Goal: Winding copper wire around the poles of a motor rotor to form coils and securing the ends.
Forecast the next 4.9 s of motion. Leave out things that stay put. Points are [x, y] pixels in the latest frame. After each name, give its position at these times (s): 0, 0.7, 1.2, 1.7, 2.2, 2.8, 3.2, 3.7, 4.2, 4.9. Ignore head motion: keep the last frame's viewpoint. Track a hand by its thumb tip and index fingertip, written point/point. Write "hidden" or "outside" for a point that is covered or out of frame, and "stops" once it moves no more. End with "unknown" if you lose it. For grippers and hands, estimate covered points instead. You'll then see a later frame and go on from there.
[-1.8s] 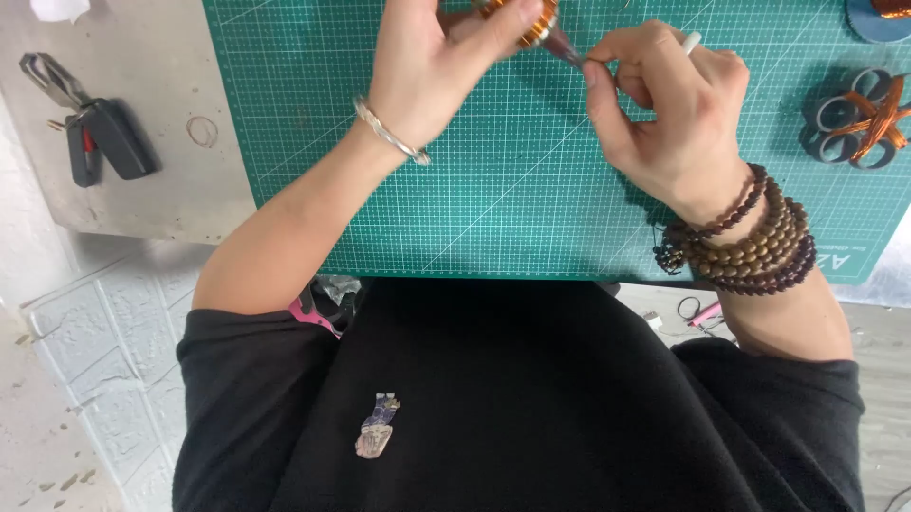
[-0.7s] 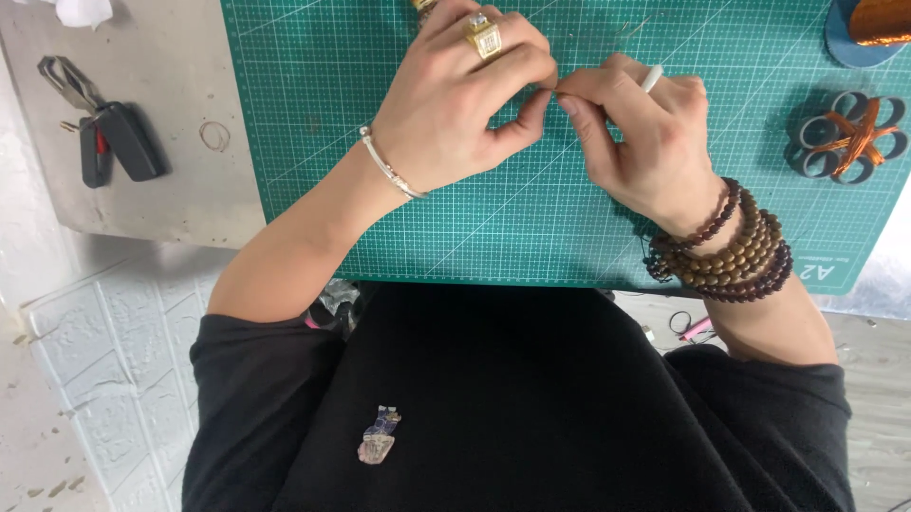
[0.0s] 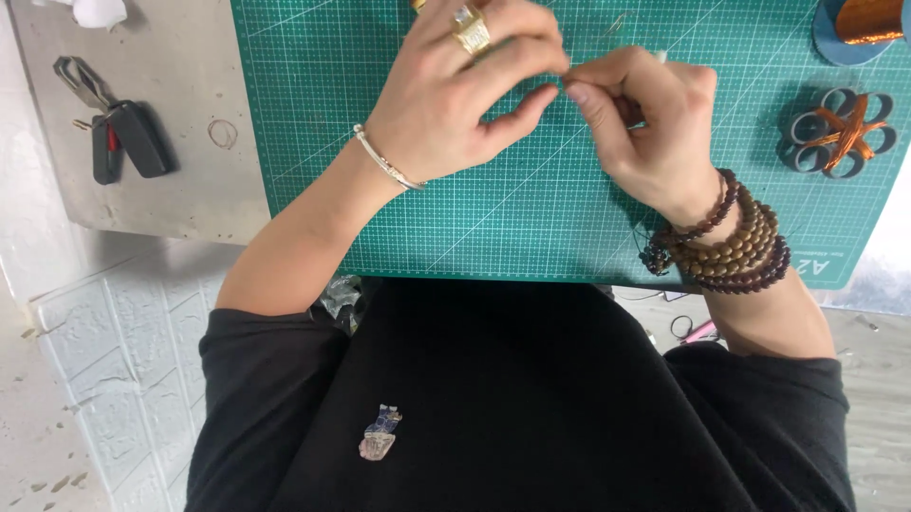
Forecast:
copper-wound motor rotor: [437, 8] [437, 8] [437, 8] [437, 8] [437, 8] [477, 36] [477, 58] [481, 68] [480, 71] hidden
thin copper wire strand: [564, 78] [553, 112] [574, 59] [592, 69] outside hidden hidden hidden hidden hidden
left hand: [560, 71]/[551, 68] [530, 91]/[528, 95] [474, 31]/[475, 36] [563, 71]/[553, 48] outside [510, 34]/outside [492, 19]/outside [498, 22]/outside [570, 87]/outside [540, 39]/[534, 55]
right hand: [569, 80]/[574, 86] [559, 108]/[573, 110] [632, 54]/[633, 67] [609, 61]/[623, 72] outside/[707, 10] outside outside unknown

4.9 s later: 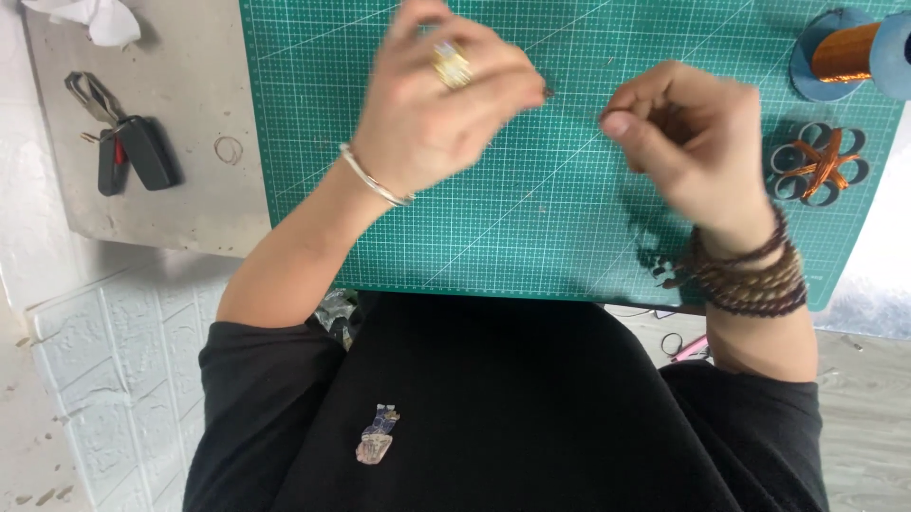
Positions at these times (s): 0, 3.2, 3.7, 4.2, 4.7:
copper-wound motor rotor: hidden [532, 124] [539, 122] [531, 117] [562, 139]
thin copper wire strand: hidden hidden hidden [706, 145] [621, 85]
left hand: [537, 74]/[531, 88] [541, 163]/[544, 79] [524, 139]/[555, 100] [523, 138]/[555, 94] [568, 131]/[565, 113]

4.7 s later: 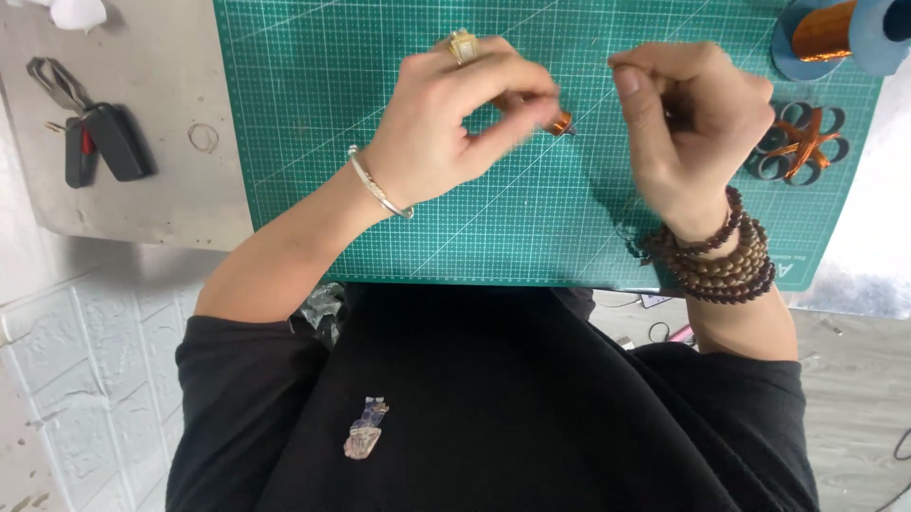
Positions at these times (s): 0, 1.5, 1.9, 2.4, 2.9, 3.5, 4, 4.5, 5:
copper-wound motor rotor: [548, 118] [524, 98] stops
thin copper wire strand: [606, 63] [552, 204] [566, 203] [577, 208] [571, 203] [569, 200] [566, 199] [562, 199] [568, 188]
left hand: [554, 110]/[550, 91] [513, 104]/[533, 76] [520, 106]/[536, 77] [518, 108]/[535, 75] [517, 107]/[533, 74] [517, 108]/[533, 75] [516, 107]/[533, 75] [519, 107]/[533, 77] [510, 98]/[538, 73]
right hand: [627, 67]/[620, 71] [574, 113]/[579, 112] [591, 93]/[594, 93] [579, 94]/[585, 96] [572, 100]/[558, 88] [570, 105]/[554, 96] [570, 104]/[556, 92] [567, 101]/[563, 101] [576, 95]/[577, 96]

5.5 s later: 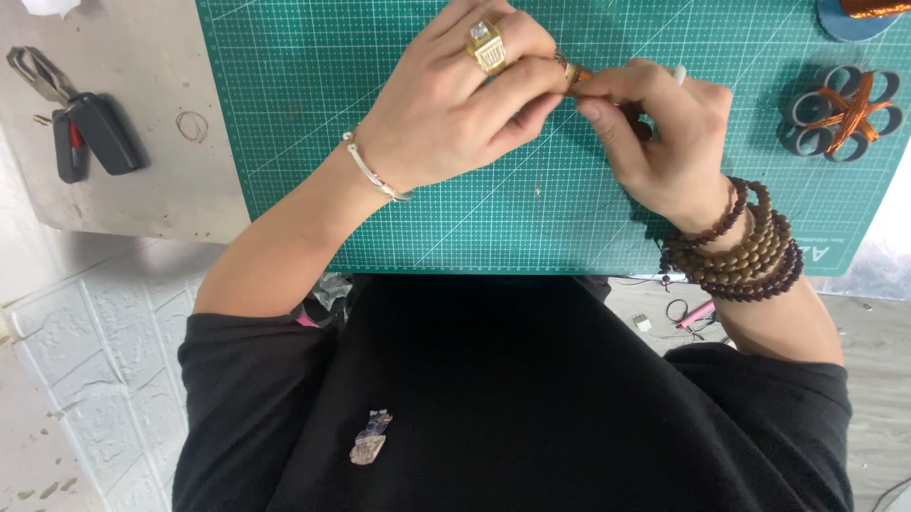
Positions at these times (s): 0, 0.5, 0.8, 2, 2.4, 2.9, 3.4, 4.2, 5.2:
copper-wound motor rotor: [564, 71] [564, 71] [564, 71] [559, 65] [549, 60] [524, 58] [522, 64] stops
thin copper wire strand: [539, 189] [537, 220] [595, 242] [564, 190] [568, 197] [570, 174] [556, 170] [550, 167] [552, 176]
left hand: [563, 71]/[548, 79] [558, 75]/[552, 87] [494, 36]/[494, 48] [549, 62]/[545, 80] [530, 57]/[527, 75] [505, 85]/[531, 12] [506, 81]/[531, 33] [505, 85]/[529, 33] [507, 93]/[519, 40]
right hand: [581, 98]/[586, 92] [576, 105]/[578, 104] [626, 82]/[609, 94] [580, 89]/[588, 70] [576, 80]/[578, 77] [582, 66]/[583, 67] [566, 69]/[572, 71] [567, 64]/[577, 70] [571, 69]/[576, 79]

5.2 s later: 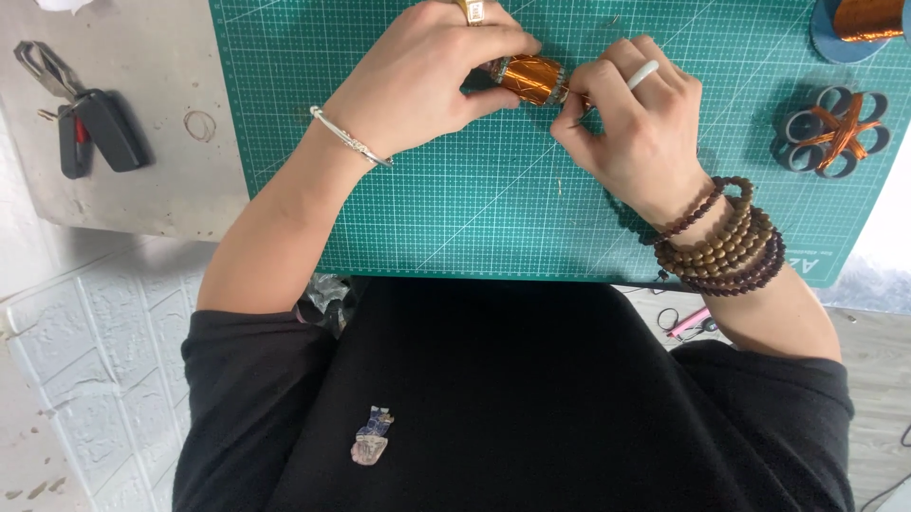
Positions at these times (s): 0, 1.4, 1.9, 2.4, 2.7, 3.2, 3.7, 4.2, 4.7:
thin copper wire strand: [559, 186] [569, 161] [577, 182] [572, 184] [573, 182] [587, 191] [588, 197] [586, 192] [585, 186]

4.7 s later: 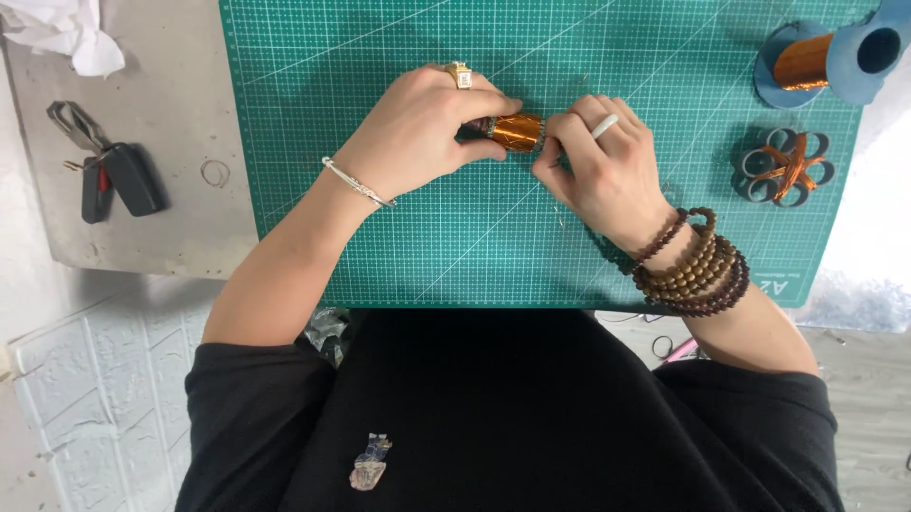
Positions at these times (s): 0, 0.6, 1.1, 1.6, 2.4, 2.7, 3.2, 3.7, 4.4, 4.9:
thin copper wire strand: [561, 220] [564, 215] [568, 217] [573, 218] [578, 238] [576, 235] [581, 240] [590, 202] hidden hidden
right hand: [552, 129]/[557, 142] [554, 128]/[562, 131] [559, 139]/[564, 129] [568, 132]/[574, 132] [567, 126]/[572, 128] [568, 125]/[572, 128] [563, 128]/[567, 130] [671, 58]/[666, 64] [555, 117]/[560, 125] [563, 124]/[566, 121]

